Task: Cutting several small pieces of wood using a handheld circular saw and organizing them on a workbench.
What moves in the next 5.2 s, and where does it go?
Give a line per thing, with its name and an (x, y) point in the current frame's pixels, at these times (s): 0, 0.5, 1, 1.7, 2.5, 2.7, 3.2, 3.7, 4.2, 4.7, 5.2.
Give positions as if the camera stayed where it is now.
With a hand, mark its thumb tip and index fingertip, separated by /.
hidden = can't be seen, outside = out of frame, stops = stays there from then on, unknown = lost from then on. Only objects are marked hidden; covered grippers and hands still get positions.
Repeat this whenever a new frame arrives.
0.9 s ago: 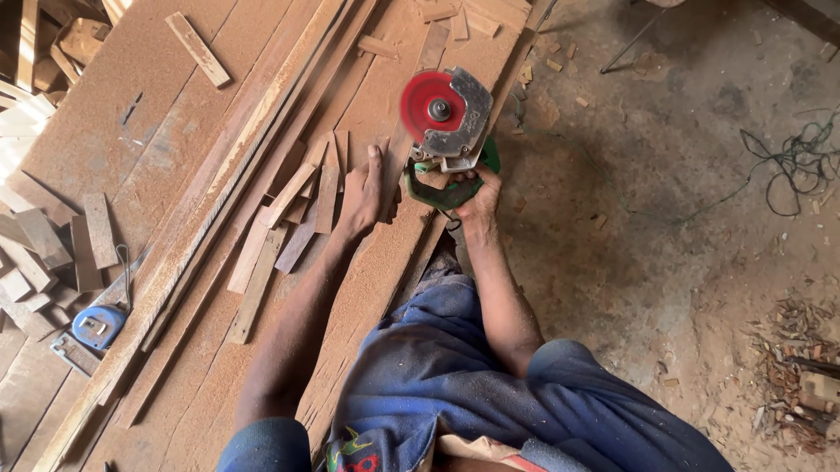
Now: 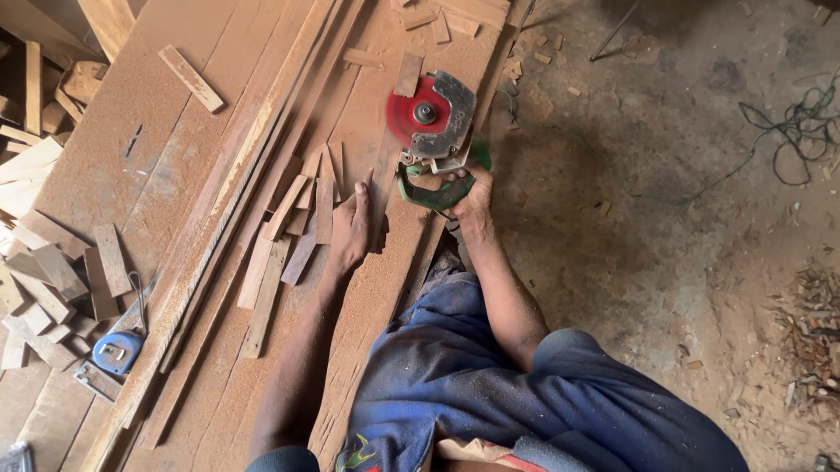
left hand: (361, 182)/(372, 170) (356, 204)/(366, 189) (300, 278)/(323, 306) (333, 200)/(365, 194) (374, 159)/(399, 198) (372, 169)/(394, 206) (371, 181)/(394, 217) (368, 196)/(389, 229) (364, 215)/(375, 211) (302, 260)/(318, 259) (241, 255)/(251, 265)
right hand: (465, 159)/(467, 161) (462, 161)/(467, 166) (477, 158)/(474, 160) (486, 167)/(484, 167) (479, 171)/(480, 172) (477, 170)/(479, 172) (476, 166)/(478, 167) (473, 165)/(477, 166) (473, 160)/(475, 161) (479, 122)/(477, 118) (427, 133)/(418, 117)

